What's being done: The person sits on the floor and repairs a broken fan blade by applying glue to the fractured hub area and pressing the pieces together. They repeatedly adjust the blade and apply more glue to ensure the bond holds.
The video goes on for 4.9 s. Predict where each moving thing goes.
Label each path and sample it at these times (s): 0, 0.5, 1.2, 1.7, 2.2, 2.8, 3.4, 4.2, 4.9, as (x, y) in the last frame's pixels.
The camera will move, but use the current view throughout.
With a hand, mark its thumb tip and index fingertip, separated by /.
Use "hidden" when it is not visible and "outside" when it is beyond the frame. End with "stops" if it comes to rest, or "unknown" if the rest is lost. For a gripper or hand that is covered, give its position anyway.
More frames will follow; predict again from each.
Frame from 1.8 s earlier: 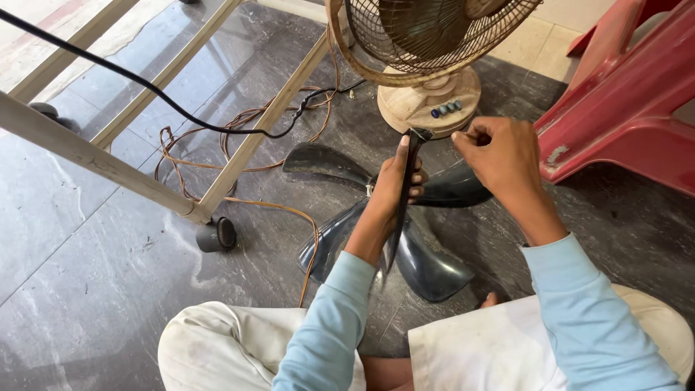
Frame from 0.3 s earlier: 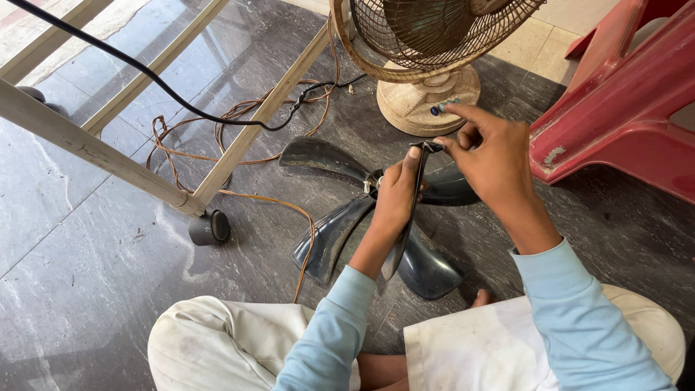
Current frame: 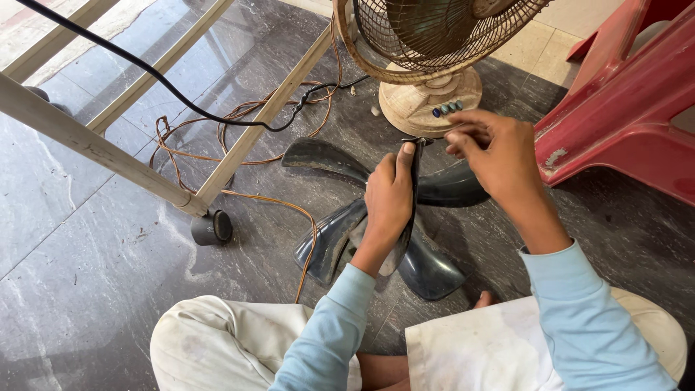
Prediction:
single broken-off black fan blade: (407, 212) (407, 211) (392, 190) (393, 201) (397, 208) (407, 202) (393, 202) (405, 222) (392, 221)
left hand: (408, 144)/(404, 176) (406, 146)/(391, 175) (380, 119)/(384, 155) (401, 142)/(378, 160) (403, 153)/(384, 165) (402, 161)/(393, 158) (399, 163)/(387, 161) (394, 167)/(384, 183) (383, 159)/(380, 180)
right hand: (451, 136)/(448, 116) (427, 149)/(425, 135) (427, 146)/(421, 134) (428, 132)/(420, 142) (430, 144)/(424, 148) (423, 148)/(418, 153) (414, 149)/(408, 148) (411, 172)/(408, 174) (424, 175)/(410, 171)

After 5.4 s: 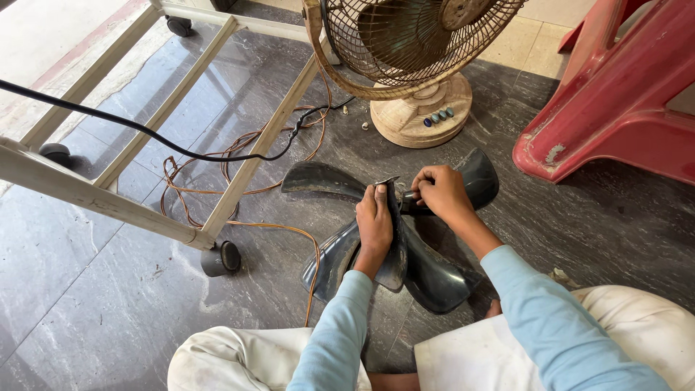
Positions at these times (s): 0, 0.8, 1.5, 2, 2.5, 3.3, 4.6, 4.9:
single broken-off black fan blade: (395, 237) (391, 235) (385, 236) (384, 236) (376, 234) (380, 234) (390, 249) (382, 232)
left hand: (382, 175)/(382, 194) (371, 175)/(374, 196) (360, 178)/(366, 192) (360, 178)/(366, 194) (348, 177)/(357, 195) (351, 176)/(359, 196) (366, 195)/(385, 197) (396, 187)/(391, 176)
right hand: (417, 179)/(410, 186) (409, 182)/(413, 186) (427, 180)/(412, 175) (410, 195)/(408, 191) (415, 189)/(416, 185) (411, 182)/(410, 170) (386, 194)/(379, 189) (401, 166)/(400, 163)

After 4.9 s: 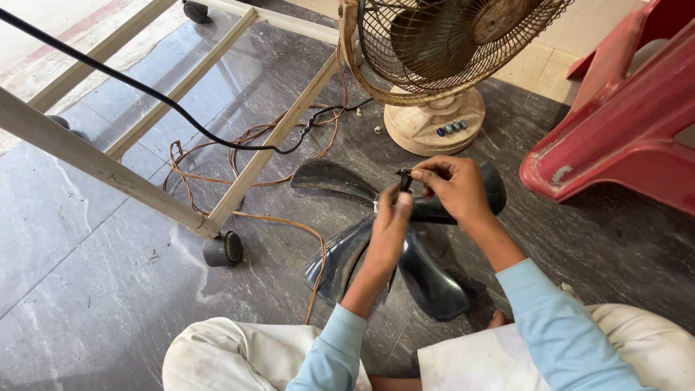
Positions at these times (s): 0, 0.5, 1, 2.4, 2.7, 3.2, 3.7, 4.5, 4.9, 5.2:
single broken-off black fan blade: (389, 237) (394, 218) (405, 213) (440, 207) (436, 208) (425, 217) (428, 211) stops
left hand: (406, 194)/(400, 182) (402, 205)/(398, 202) (414, 231)/(404, 213) (415, 219)/(404, 201) (415, 217)/(404, 203) (401, 212)/(388, 203) (267, 185)/(250, 163) outside outside unknown
right hand: (412, 173)/(411, 170) (402, 183)/(405, 164) (426, 169)/(424, 167) (419, 177)/(429, 174) (423, 180)/(442, 148) (411, 176)/(415, 152) (230, 145)/(216, 119) outside outside unknown

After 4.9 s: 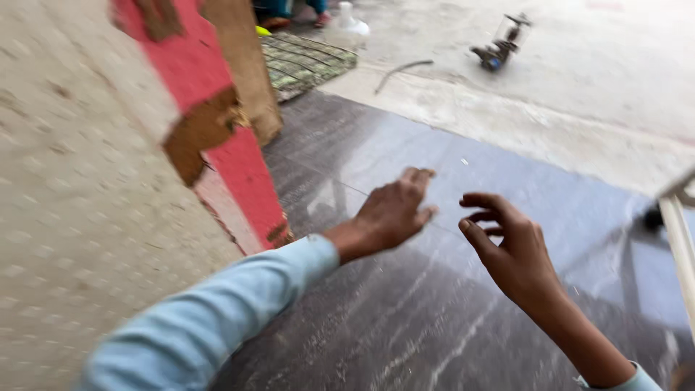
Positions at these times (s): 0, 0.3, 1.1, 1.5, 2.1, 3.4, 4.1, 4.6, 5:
left hand: (431, 214)/(424, 174) outside unknown
right hand: (467, 221)/(469, 198) outside unknown

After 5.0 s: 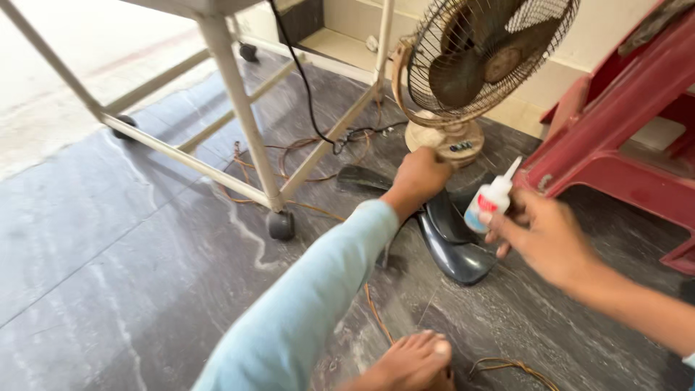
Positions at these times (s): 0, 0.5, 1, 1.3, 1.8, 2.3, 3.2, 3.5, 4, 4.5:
single broken-off black fan blade: (446, 215) (446, 215) (446, 215) (446, 215) (446, 215) (446, 215) (446, 215) (438, 214) (464, 183) (506, 149)
black fan propeller with hub: (413, 202) (413, 202) (413, 202) (418, 214) (415, 219) (413, 221) (415, 222) (414, 219) (416, 205) (417, 181)
small white glue bottle: (490, 203) (505, 168) (469, 121) (468, 175) (494, 202) (501, 212) (508, 215) stops
left hand: (458, 159)/(445, 156) (476, 138)/(460, 135) (418, 193)/(395, 178) (425, 239)/(393, 212) (422, 245)/(385, 213) (419, 254)/(385, 214) (413, 251)/(403, 211) (421, 251)/(400, 210) (419, 235)/(400, 199) (415, 211)/(401, 179)
right hand: (489, 217)/(487, 210) (502, 186)/(501, 182) (467, 151)/(474, 148) (468, 199)/(471, 196) (487, 219)/(492, 217) (489, 230)/(498, 229) (482, 267)/(487, 265) (425, 274)/(450, 223) (481, 207)/(477, 192) (538, 157)/(539, 148)

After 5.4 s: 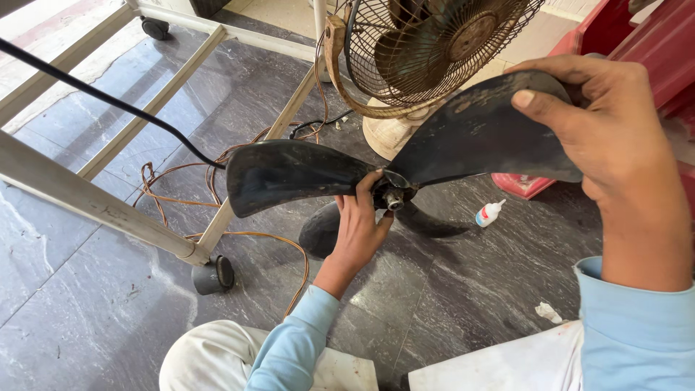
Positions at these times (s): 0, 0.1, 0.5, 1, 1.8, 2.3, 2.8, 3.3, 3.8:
single broken-off black fan blade: (483, 133) (485, 132) (475, 143) (499, 155) (496, 137) (500, 135) (494, 127) (504, 113) (473, 113)
black fan propeller with hub: (391, 193) (392, 191) (393, 194) (395, 202) (404, 208) (406, 210) (407, 209) (408, 206) (405, 204)
left hand: (388, 215)/(375, 172) (400, 215)/(378, 173) (409, 209)/(396, 172) (411, 218)/(396, 184) (421, 223)/(395, 192) (422, 227)/(399, 199) (423, 226)/(400, 200) (422, 228)/(396, 201) (417, 218)/(404, 175)
right hand: (515, 102)/(511, 77) (515, 98)/(515, 71) (505, 103)/(488, 75) (526, 141)/(527, 128) (507, 127)/(544, 62) (466, 144)/(568, 81) (463, 142)/(529, 113) (456, 178)/(459, 129) (447, 178)/(449, 139)

